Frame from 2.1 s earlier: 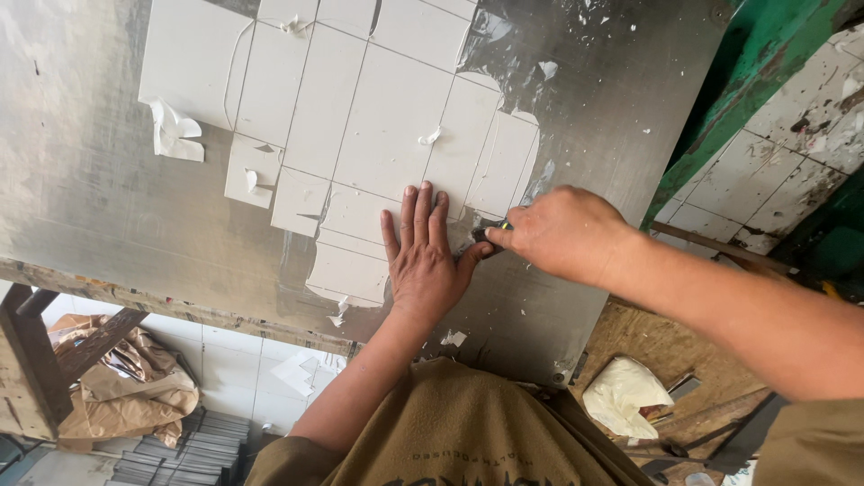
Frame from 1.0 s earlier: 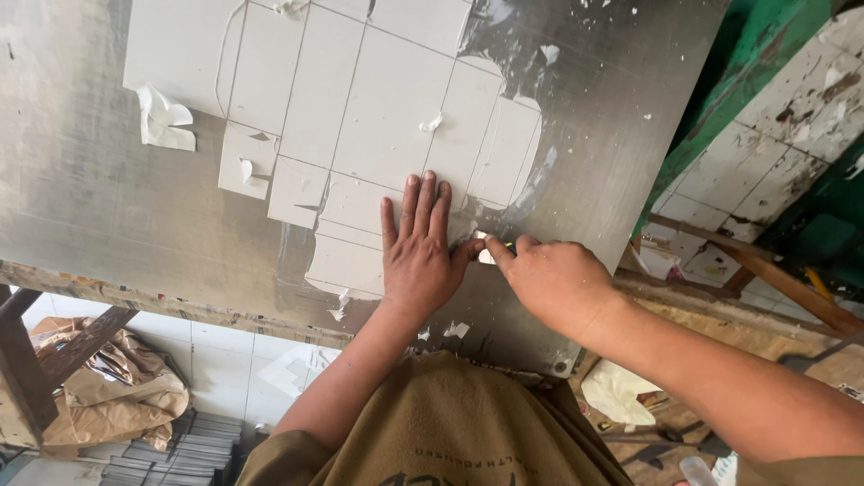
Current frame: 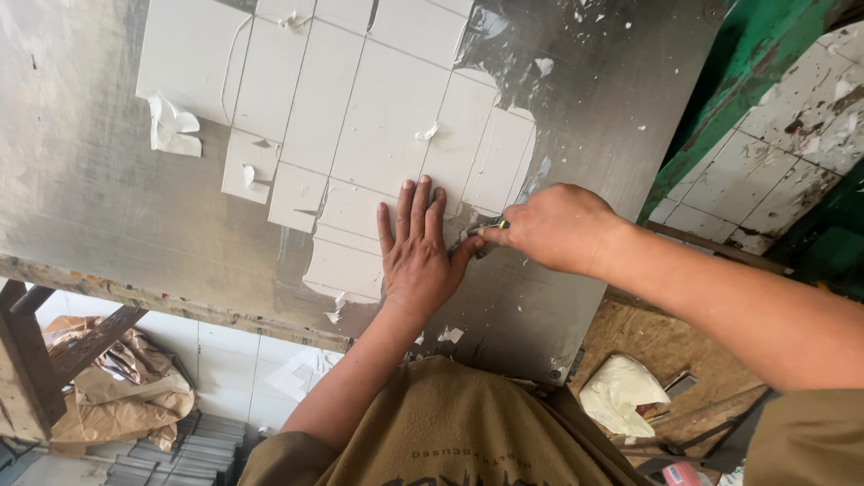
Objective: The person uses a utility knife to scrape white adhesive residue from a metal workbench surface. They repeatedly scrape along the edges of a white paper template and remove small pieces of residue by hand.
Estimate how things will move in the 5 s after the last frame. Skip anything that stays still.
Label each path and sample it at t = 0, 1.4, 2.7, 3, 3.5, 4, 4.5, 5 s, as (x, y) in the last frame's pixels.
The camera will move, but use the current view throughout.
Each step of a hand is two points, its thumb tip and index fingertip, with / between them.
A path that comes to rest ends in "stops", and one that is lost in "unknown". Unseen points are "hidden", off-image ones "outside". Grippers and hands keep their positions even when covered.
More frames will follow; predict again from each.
black and yellow utility knife: (497, 227) (475, 277) (518, 318) (559, 312) (615, 195) (617, 149) (625, 179) (654, 222)
left hand: (485, 243)/(441, 193) (480, 251)/(447, 188) (497, 274)/(503, 217) (504, 302)/(508, 279) (539, 325)/(556, 286) (567, 284)/(583, 239) (450, 72)/(401, 17) (492, 272)/(488, 229)
right hand: (523, 237)/(496, 237) (469, 296)/(485, 252) (517, 322)/(540, 295) (555, 324)/(585, 296) (605, 210)/(624, 176) (622, 145)/(624, 118) (632, 173)/(635, 143) (670, 218)/(650, 197)

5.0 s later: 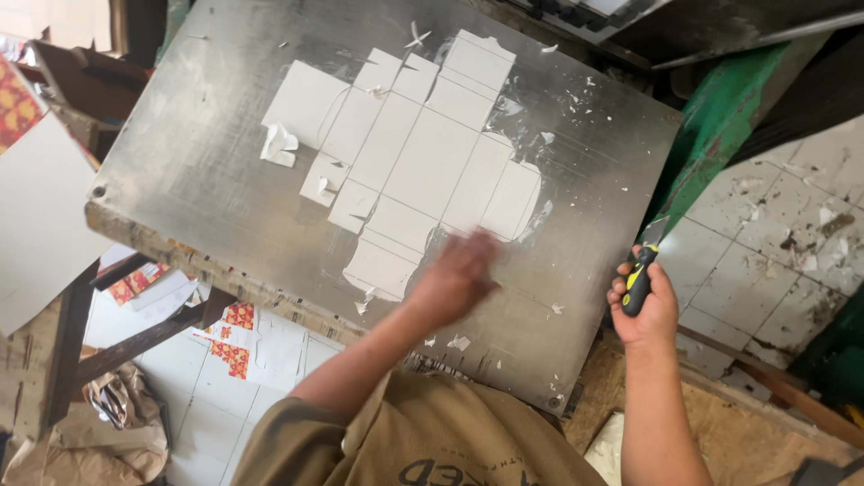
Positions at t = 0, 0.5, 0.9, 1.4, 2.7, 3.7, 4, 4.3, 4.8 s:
black and yellow utility knife: (641, 270) (571, 285) (511, 308) (424, 294) (323, 282) (317, 294) (307, 296) (328, 277) (342, 272)
crumpled white paper scrap: (279, 144) (279, 144) (279, 144) (189, 84) hidden hidden hidden hidden hidden
left hand: (500, 286)/(500, 248) (386, 352)/(381, 322) (355, 266)/(347, 227) (239, 144)/(225, 114) (289, 253)/(282, 254) (302, 277)/(320, 264) (295, 281)/(320, 275) (324, 280)/(347, 281) (346, 279)/(370, 265)
right hand: (653, 265)/(637, 250) (576, 276)/(577, 249) (514, 303)/(517, 277) (424, 291)/(431, 268) (312, 304)/(334, 274) (312, 313)/(333, 293) (305, 308)/(321, 295) (330, 305)/(348, 297) (344, 290)/(354, 289)

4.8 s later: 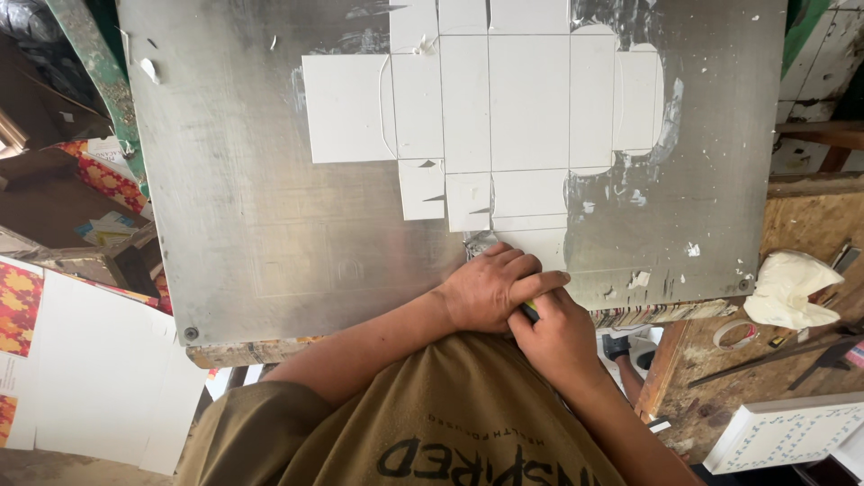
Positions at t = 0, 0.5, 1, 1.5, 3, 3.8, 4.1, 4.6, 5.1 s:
black and yellow utility knife: (513, 290) (512, 284) (484, 295) (482, 272) (497, 275) (501, 226) (498, 237) (513, 252) (523, 227)
left hand: (535, 301)/(566, 278) (535, 294)/(556, 268) (502, 319)/(518, 298) (492, 282)/(509, 262) (472, 223)/(466, 222) (478, 231)/(452, 211) (477, 237)/(453, 211) (489, 233)/(460, 196) (508, 235)/(456, 168)
right hand: (514, 303)/(525, 297) (513, 295)/(523, 287) (486, 312)/(498, 305) (482, 283)/(494, 277) (499, 309)/(500, 271) (518, 251)/(502, 223) (517, 263)/(501, 235) (520, 282)/(514, 247) (539, 250)/(524, 233)

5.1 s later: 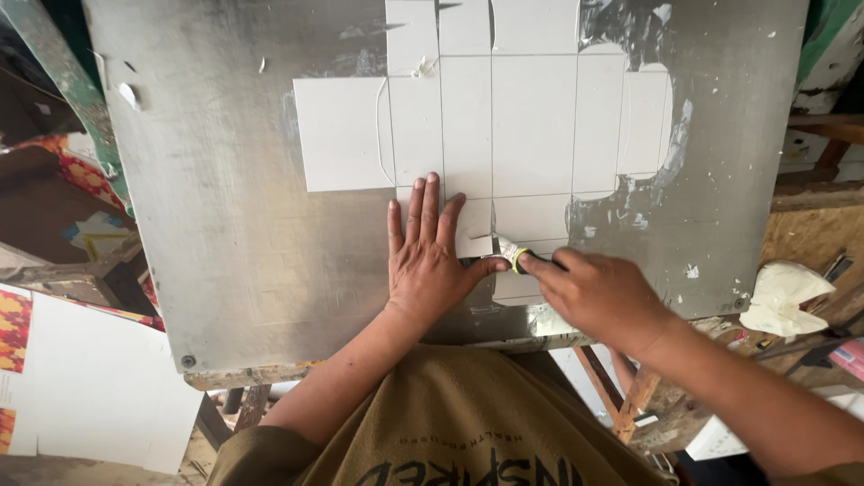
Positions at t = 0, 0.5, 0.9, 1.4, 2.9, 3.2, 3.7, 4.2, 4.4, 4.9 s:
black and yellow utility knife: (527, 258) (529, 246) (529, 265) (529, 246) (532, 230) (531, 225) (531, 224) (535, 226) (534, 224) (526, 209)
left hand: (512, 270)/(460, 199) (508, 268)/(462, 200) (509, 269)/(463, 198) (509, 261)/(462, 197) (515, 249)/(463, 191) (513, 245)/(462, 189) (507, 248)/(465, 189) (509, 241)/(464, 190) stops
right hand: (543, 282)/(528, 264) (554, 264)/(535, 255) (545, 294)/(531, 267) (554, 263)/(539, 255) (557, 242)/(546, 236) (558, 234)/(545, 234) (551, 233)/(531, 225) (558, 244)/(539, 220) (559, 242)/(540, 220) (557, 213)/(533, 207)

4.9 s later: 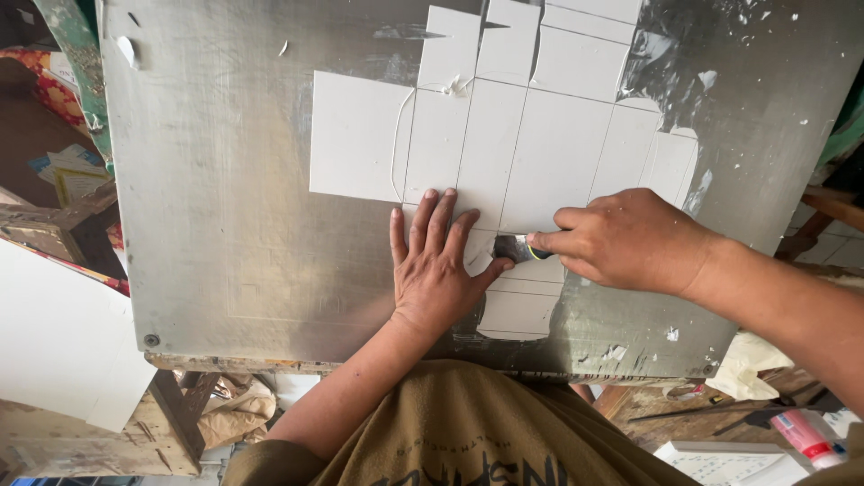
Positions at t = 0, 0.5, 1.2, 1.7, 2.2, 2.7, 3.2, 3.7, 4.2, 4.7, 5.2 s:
black and yellow utility knife: (535, 246) (533, 242) (530, 250) (520, 238) (520, 282) (518, 240) (519, 251) (510, 287) (517, 263) (502, 282) (503, 242)
left hand: (511, 267)/(473, 215) (510, 265)/(475, 214) (502, 266)/(473, 213) (499, 261)/(473, 212) (495, 281)/(475, 212) (498, 269)/(472, 212) (495, 278)/(472, 213) (479, 284)/(474, 214) (483, 283)/(473, 214) (485, 288)/(465, 214) (476, 284)/(465, 214)
right hand: (566, 258)/(543, 245) (563, 252)/(543, 240) (560, 263)/(527, 245) (553, 243)/(525, 241) (530, 314)/(517, 262) (550, 242)/(511, 242) (543, 264)/(505, 248) (513, 310)/(498, 272) (526, 284)/(502, 259) (517, 305)/(495, 270) (531, 248)/(496, 245)

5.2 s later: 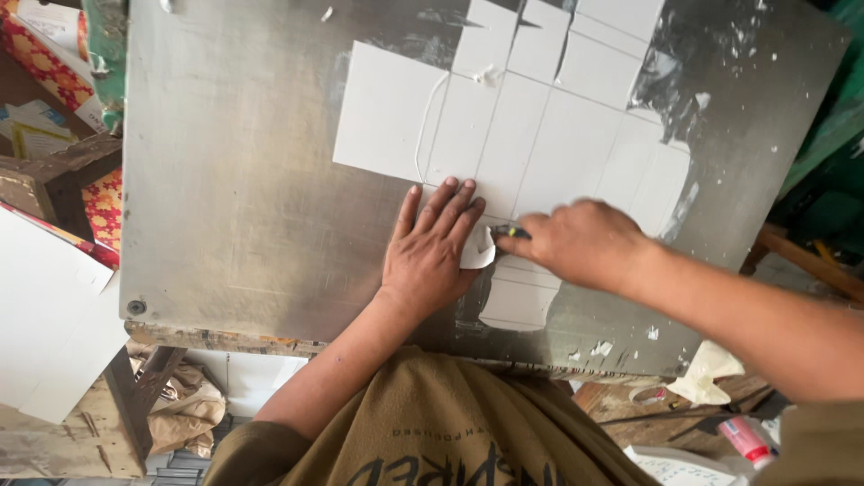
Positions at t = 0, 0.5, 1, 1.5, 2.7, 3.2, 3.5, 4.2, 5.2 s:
black and yellow utility knife: (513, 234) (498, 267) (503, 292) (526, 279) (545, 242) (534, 237) (530, 248) (528, 244) (536, 266)
white paper template flap: (479, 248) (480, 239) (425, 213) (297, 211) stops
left hand: (483, 274)/(482, 203) (475, 266)/(479, 211) (433, 228)/(416, 230) (435, 272)/(412, 248) (520, 258)/(480, 175) (514, 256)/(480, 175) (506, 261)/(481, 175) (499, 249)/(481, 175) (518, 267)/(488, 182)
right hand: (541, 241)/(506, 237) (501, 285)/(491, 253) (511, 319)/(504, 273) (536, 300)/(523, 258) (563, 262)/(535, 240) (553, 257)/(522, 240) (545, 268)/(515, 244) (542, 263)/(511, 238) (542, 288)/(534, 251)

